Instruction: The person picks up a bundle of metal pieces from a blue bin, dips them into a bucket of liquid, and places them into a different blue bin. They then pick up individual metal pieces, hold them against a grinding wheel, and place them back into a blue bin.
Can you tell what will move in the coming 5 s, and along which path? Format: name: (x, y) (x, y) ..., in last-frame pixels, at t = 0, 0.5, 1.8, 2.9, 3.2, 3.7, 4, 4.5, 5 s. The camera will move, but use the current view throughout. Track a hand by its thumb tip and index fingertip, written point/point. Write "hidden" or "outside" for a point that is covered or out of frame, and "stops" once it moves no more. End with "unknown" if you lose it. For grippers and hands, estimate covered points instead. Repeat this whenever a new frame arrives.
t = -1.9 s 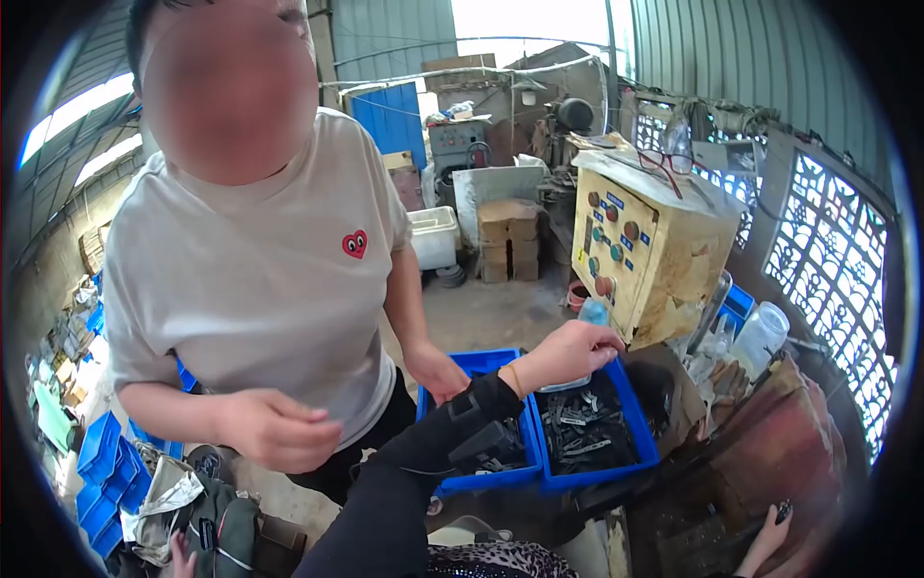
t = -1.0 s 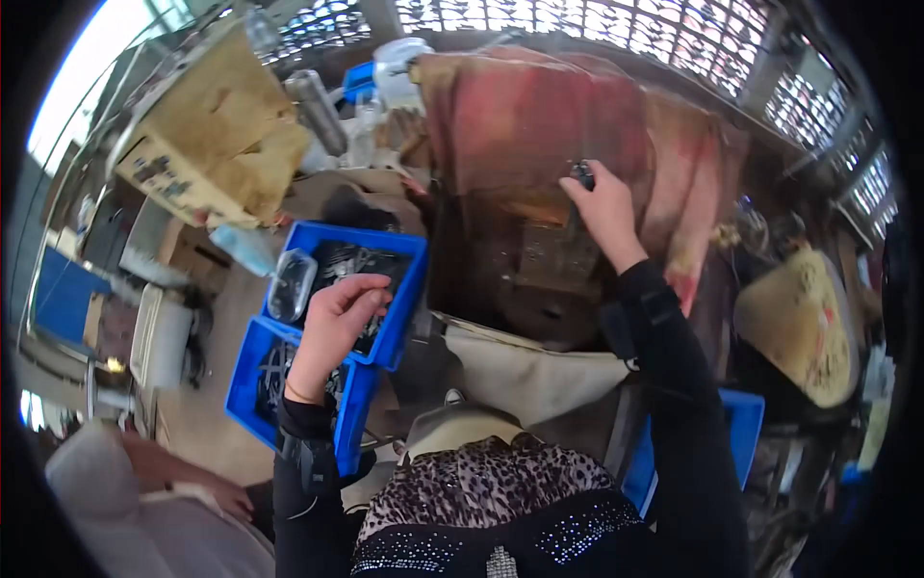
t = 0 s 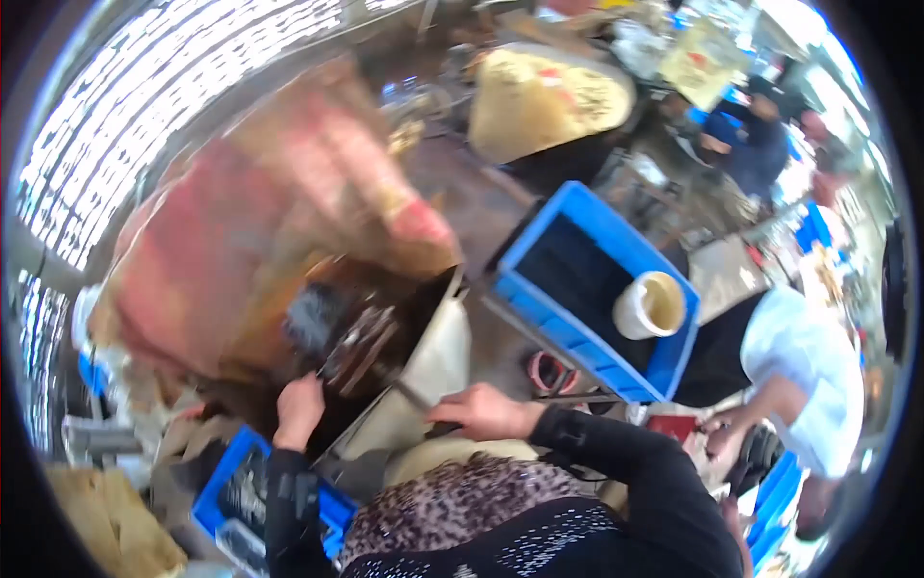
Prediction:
bundle of dark flat metal pieces: (445, 426) (424, 300) (357, 387) (380, 313) (399, 299) (371, 315) (377, 327) (384, 323) (396, 323)
left hand: (318, 384)/(315, 386) (321, 381)/(320, 384) (328, 378)/(335, 375) (279, 417)/(279, 401) (242, 480)/(239, 469) (301, 493)/(298, 495) (303, 500)/(298, 503) (310, 494)/(305, 496) (248, 468)/(246, 468)
right hand: (447, 436)/(429, 419) (413, 295)/(407, 285) (341, 392)/(331, 393) (388, 337)/(390, 337) (409, 313)/(404, 315) (388, 332)/(395, 332) (388, 339)/(393, 338) (399, 334)/(404, 333) (408, 337)/(408, 335)

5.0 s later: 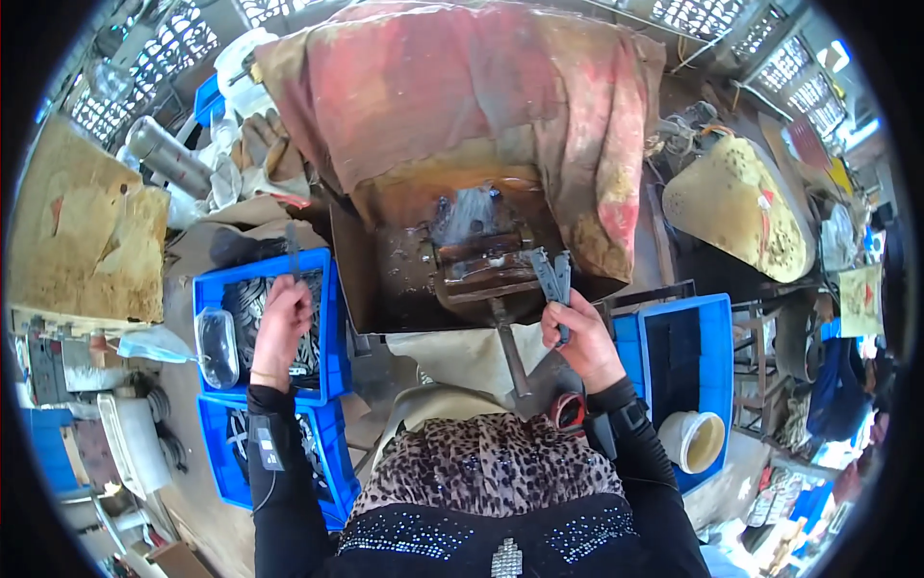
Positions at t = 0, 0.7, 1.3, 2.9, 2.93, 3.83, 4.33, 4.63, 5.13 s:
bundle of dark flat metal pieces: (554, 286) (540, 346) (575, 307) (580, 272) (574, 271) (487, 280) (432, 275) (387, 265) (386, 260)
flat metal piece: (293, 257) (472, 258) (495, 258) hidden hidden hidden hidden hidden hidden
left hand: (301, 289)/(298, 286) (440, 266)/(455, 257) (454, 301)/(475, 278) (514, 229)/(514, 219) (522, 242)/(522, 234) (476, 283)/(484, 274) (421, 290)/(425, 274) (376, 267)/(375, 267) (382, 255)/(368, 267)
right hand: (555, 305)/(554, 303) (545, 373)/(541, 363) (570, 328)/(573, 325) (571, 294)/(578, 289) (565, 294)/(572, 288) (513, 299)/(498, 286) (451, 306)/(440, 286) (389, 302)/(383, 272) (388, 301)/(379, 276)

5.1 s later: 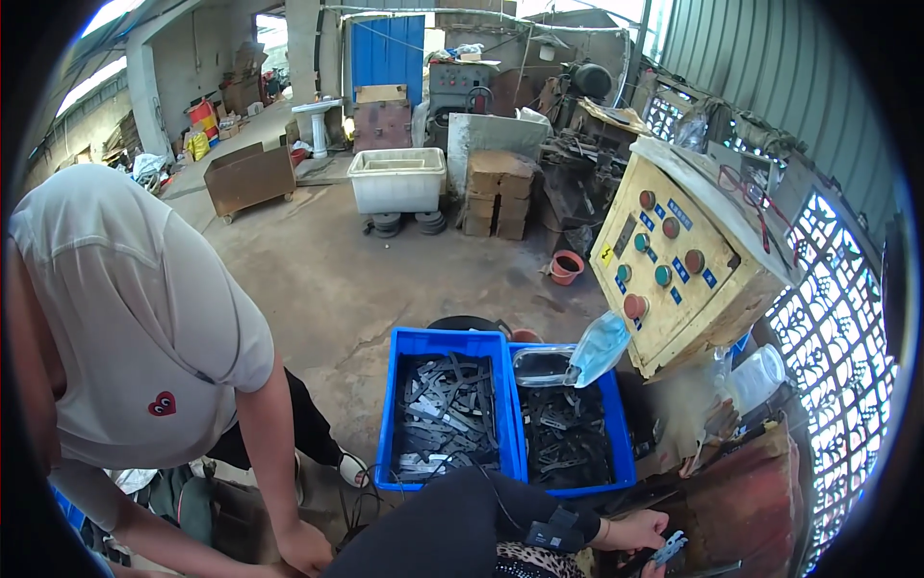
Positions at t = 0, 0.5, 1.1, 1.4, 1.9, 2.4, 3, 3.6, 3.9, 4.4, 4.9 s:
bundle of dark flat metal pieces: (666, 551) (658, 548) (654, 556) (656, 558) (659, 537) (685, 538) (661, 566) (691, 530) (686, 551) outside outside
left hand: (663, 543)/(654, 535) (666, 542)/(655, 535) (662, 542)/(651, 536) (659, 550)/(654, 548) (660, 553)/(656, 558) (702, 529)/(700, 526) (684, 543)/(679, 542) (704, 528)/(704, 527) (694, 550)/(698, 548) outside outside
right hand: (651, 562)/(655, 548) (648, 558)/(651, 542) (653, 561)/(652, 550) (656, 564)/(649, 559) (639, 552)/(642, 543) (706, 557)/(701, 545) (653, 571)/(667, 556) (718, 570)/(703, 554) (698, 577)/(697, 565) outside outside

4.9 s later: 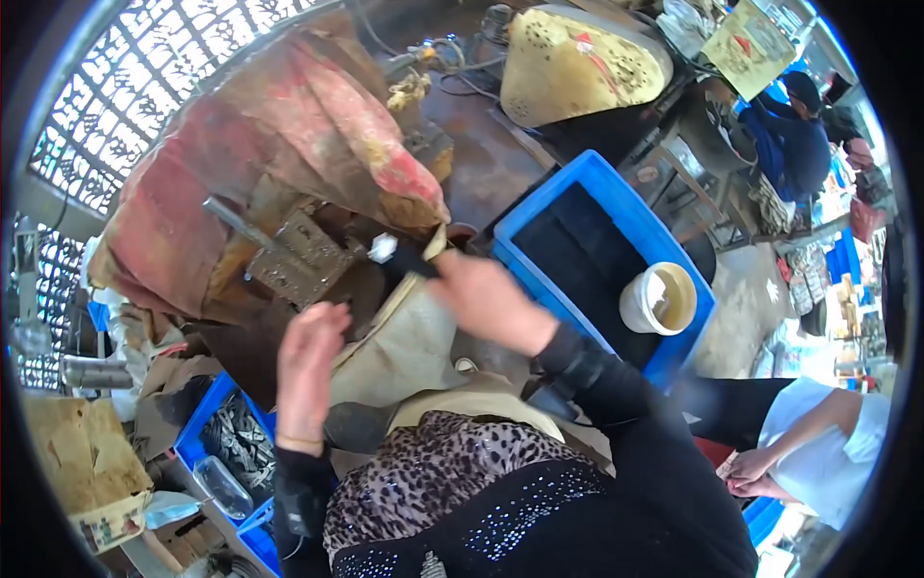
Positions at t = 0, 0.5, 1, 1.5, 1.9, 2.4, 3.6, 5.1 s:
bundle of dark flat metal pieces: (409, 262) (596, 293) (574, 247) (356, 301) (263, 341) (219, 386) (223, 399) hidden
left hand: (321, 326)/(324, 308) (266, 358)/(268, 350) (285, 339)/(287, 331) (361, 316)/(365, 291) (227, 473)/(199, 446) unknown
right hand: (440, 285)/(450, 276) (597, 290)/(599, 289) (575, 261)/(577, 268) (378, 328)/(381, 323) (286, 365)/(283, 362) (239, 401)/(263, 401) (239, 407)/(260, 403) unknown

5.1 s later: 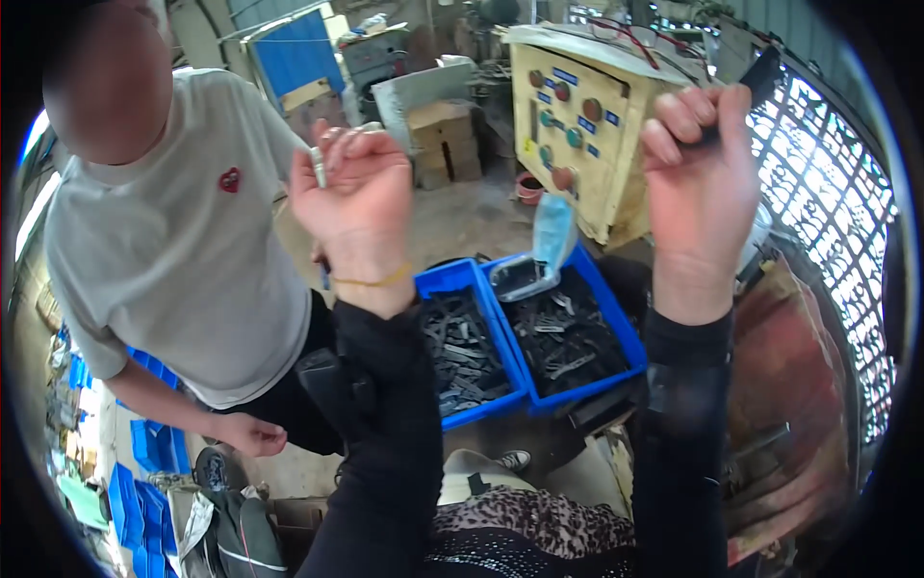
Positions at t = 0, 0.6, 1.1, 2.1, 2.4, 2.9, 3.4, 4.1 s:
bundle of dark flat metal pieces: (736, 101) (748, 241) (472, 307) (701, 382) (695, 376) (661, 363) (660, 380) (719, 343)
left hand: (306, 143)/(312, 141) (419, 204)/(440, 189) (577, 270)/(582, 270) (210, 362)/(153, 121) unknown
right hand: (744, 92)/(725, 109) (751, 253)/(737, 271) (486, 344)/(499, 329) (686, 401)/(687, 386) (685, 375)/(682, 363) (657, 360)/(653, 353) (644, 396)/(640, 393) (714, 387)/(710, 368)

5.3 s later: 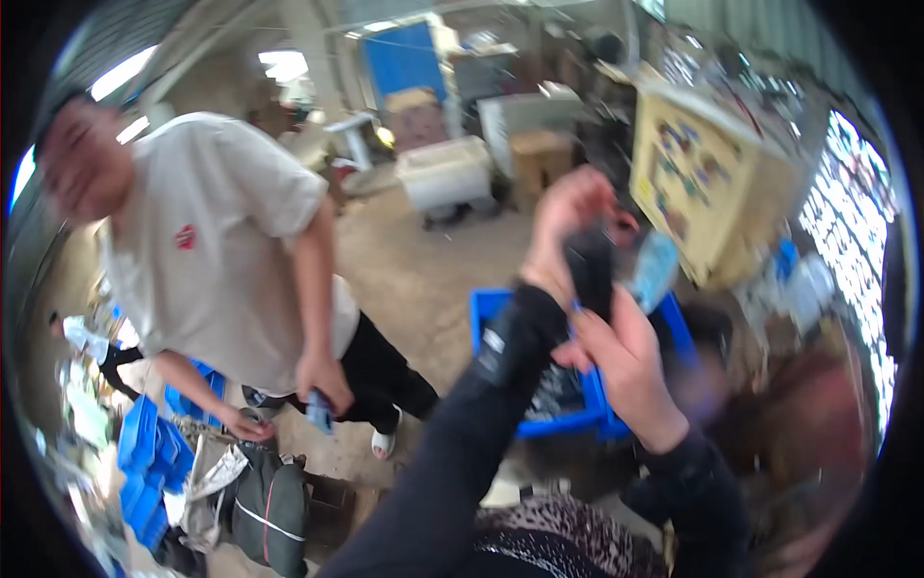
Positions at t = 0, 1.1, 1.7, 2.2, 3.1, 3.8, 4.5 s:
bundle of dark flat metal pieces: (591, 275) (727, 430) (720, 431) (728, 437) hidden hidden outside
left hand: (604, 198)/(610, 206) (674, 437)/(678, 440) (723, 445)/(729, 439) (733, 447)/(736, 442) (486, 470)/(482, 466) (731, 471)/(743, 467) outside
right hand: (597, 313)/(589, 309) (714, 449)/(712, 458) (706, 452)/(702, 448) (715, 457)/(716, 444) outside outside outside

